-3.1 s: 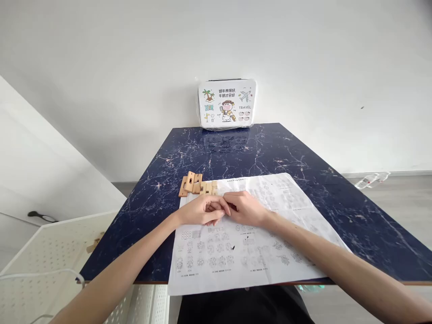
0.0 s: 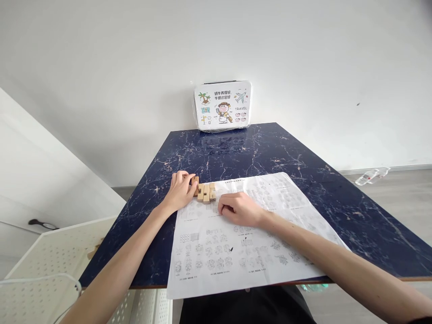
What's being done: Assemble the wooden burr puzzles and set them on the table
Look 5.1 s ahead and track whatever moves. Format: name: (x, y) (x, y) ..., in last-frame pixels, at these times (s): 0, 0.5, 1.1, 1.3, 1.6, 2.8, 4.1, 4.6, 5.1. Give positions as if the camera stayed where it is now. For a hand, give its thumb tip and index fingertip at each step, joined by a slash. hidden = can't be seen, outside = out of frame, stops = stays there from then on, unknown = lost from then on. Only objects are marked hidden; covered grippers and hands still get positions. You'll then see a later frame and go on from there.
flat wooden puzzle piece with oval slot: hidden (187, 181) (185, 180) (187, 180) (188, 180) (186, 182) (182, 181) (181, 178) (199, 191)
flat notched wooden puzzle piece: (195, 184) (192, 182) (191, 181) (193, 181) (194, 181) (191, 181) (186, 181) (184, 177) (217, 190)
flat wooden puzzle piece with side-cut slot: hidden hidden (179, 182) (181, 180) (182, 179) hidden hidden hidden (193, 193)
left hand: (196, 182)/(196, 176) (194, 183)/(191, 174) (193, 180)/(174, 172) (194, 182)/(180, 172) (198, 185)/(180, 174) (195, 183)/(186, 185) (188, 179)/(180, 182) (182, 180)/(179, 178) (215, 194)/(209, 195)
right hand: (226, 208)/(223, 216) (226, 208)/(223, 216) (227, 208)/(223, 216) (227, 208)/(222, 216) (226, 208)/(222, 216) (227, 208)/(223, 217) (227, 209)/(223, 217) (227, 209)/(223, 218) (219, 193)/(224, 204)

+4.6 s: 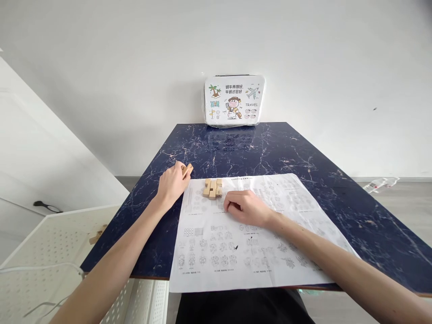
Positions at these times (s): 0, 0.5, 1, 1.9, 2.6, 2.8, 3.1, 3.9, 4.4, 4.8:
flat wooden puzzle piece with oval slot: (186, 170) (206, 185) (214, 206) (224, 204) (214, 184) (219, 180) (221, 188) (214, 172) stops
flat notched wooden puzzle piece: (190, 170) (225, 185) (231, 186) (235, 179) (219, 206) (228, 196) (236, 176) (232, 173) (232, 175) (229, 178)
flat wooden puzzle piece with side-cut slot: hidden (202, 186) (204, 213) stops
left hand: (187, 172)/(184, 171) (223, 189)/(216, 189) (224, 182)/(228, 185) (228, 184)/(234, 181) (207, 167)/(215, 164) (212, 172)/(220, 168) (228, 189)/(232, 181) (222, 185)/(217, 171) (219, 186)/(215, 167) (217, 185)/(212, 166)
right hand: (233, 205)/(228, 214) (227, 188)/(231, 200) (237, 176)/(240, 188) (242, 171)/(246, 185) (224, 199)/(223, 207) (231, 186)/(232, 197) (245, 169)/(244, 182) (240, 171)/(244, 177) (236, 176)/(246, 184) (229, 183)/(237, 191)

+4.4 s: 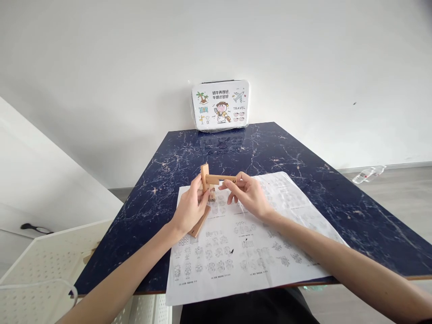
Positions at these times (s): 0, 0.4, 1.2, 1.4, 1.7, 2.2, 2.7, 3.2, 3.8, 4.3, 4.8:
flat wooden puzzle piece with oval slot: (205, 178) (203, 177) (208, 179) (209, 179) (209, 179) (209, 180) (219, 186) (218, 183) (218, 182) (219, 188) (212, 213)
flat notched wooden puzzle piece: (223, 180) (220, 184) (222, 187) (223, 188) (223, 186) (223, 187) (216, 186) (217, 185) (218, 185) (217, 189) (208, 212)
left hand: (212, 192)/(206, 173) (209, 191)/(203, 172) (206, 193)/(208, 173) (205, 193)/(209, 173) (206, 193)/(207, 172) (207, 192)/(209, 173) (217, 198)/(220, 179) (213, 195)/(214, 172) (214, 194)/(211, 171) (196, 182)/(199, 171) (205, 181)/(216, 202)
right hand: (226, 181)/(237, 188) (220, 189)/(229, 195) (220, 193)/(228, 200) (221, 194)/(230, 202) (221, 191)/(229, 200) (221, 195)/(228, 202) (219, 194)/(226, 201) (218, 193)/(225, 201) (219, 194)/(224, 199) (223, 191)/(224, 201) (216, 213)/(216, 222)

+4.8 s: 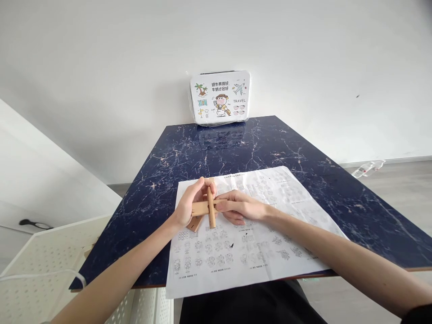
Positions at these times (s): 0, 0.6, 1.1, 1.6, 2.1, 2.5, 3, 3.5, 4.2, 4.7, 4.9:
flat wooden puzzle piece with oval slot: (211, 208) (210, 196) (214, 191) (214, 192) (213, 190) (211, 189) (212, 189) (213, 190) (206, 199) (189, 185) (193, 181)
flat notched wooden puzzle piece: (207, 207) (208, 196) (211, 190) (212, 192) (211, 190) (211, 189) (211, 188) (211, 189) (217, 198) (200, 185) (203, 182)
left hand: (203, 175)/(215, 196) (203, 177)/(212, 188) (224, 210)/(220, 172) (222, 214)/(222, 174) (222, 212)/(220, 172) (220, 210)/(219, 171) (220, 211)/(219, 172) (222, 211)/(219, 171) (206, 185)/(216, 192) (195, 167)/(194, 182) (192, 166)/(199, 174)
right hand: (215, 208)/(215, 217) (216, 199)/(220, 208) (220, 192)/(220, 200) (222, 193)/(221, 203) (222, 190)/(217, 200) (222, 189)/(220, 200) (223, 189)/(220, 199) (222, 190)/(221, 200) (221, 189)/(219, 212) (213, 217)/(200, 211) (212, 218)/(200, 213)

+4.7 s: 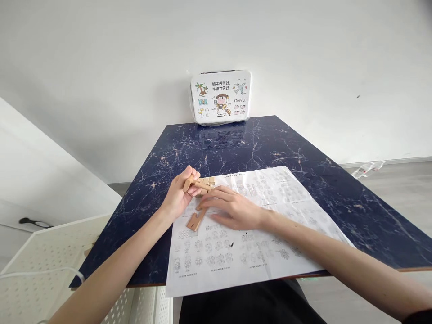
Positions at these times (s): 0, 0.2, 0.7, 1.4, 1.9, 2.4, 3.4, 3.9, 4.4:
flat wooden puzzle piece with oval slot: (189, 184) (193, 180) (205, 172) (206, 172) (208, 194) (211, 197) (212, 198) (212, 198) (207, 203)
flat notched wooden puzzle piece: (200, 184) (203, 181) (204, 176) (199, 171) (205, 187) (211, 190) (212, 192) (213, 194) (210, 209)
flat wooden puzzle piece with side-cut slot: (197, 217) (197, 217) (201, 224) (213, 184) (215, 179) (211, 189) (209, 193) (211, 193) (204, 204)
left hand: (195, 167)/(195, 181) (192, 165)/(199, 173) (199, 170)/(206, 169) (197, 166)/(208, 174) (203, 172)/(209, 180) (211, 178)/(221, 190) unknown
right hand: (212, 216)/(200, 210) (212, 217)/(200, 212) (211, 227)/(208, 218) (224, 186)/(217, 190) (226, 180)/(220, 181) (221, 186)/(218, 186) (221, 193)/(214, 192) (219, 193)/(219, 195) (216, 206)/(218, 212)

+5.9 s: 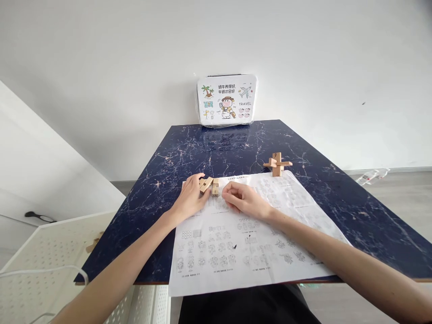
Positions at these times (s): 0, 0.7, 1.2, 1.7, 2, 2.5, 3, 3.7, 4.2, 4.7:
short notched wooden block: (203, 184) (205, 184) (205, 187) (198, 184) (190, 183) (198, 177) (198, 175) (207, 180) (212, 187) (215, 186)
left hand: (210, 189)/(206, 176) (210, 189)/(209, 176) (212, 202)/(214, 170) (204, 192)/(205, 173) (195, 166)/(196, 184) (201, 172)/(204, 173) (206, 184)/(202, 168) (216, 191)/(211, 167) (220, 200)/(219, 175) (224, 203)/(221, 176)
right hand: (222, 195)/(226, 199) (221, 197)/(224, 201) (224, 195)/(222, 190) (224, 200)/(220, 192) (223, 201)/(219, 195) (221, 203)/(218, 194) (219, 203)/(218, 186) (222, 196)/(224, 174) (220, 199)/(220, 176) (215, 200)/(223, 181)

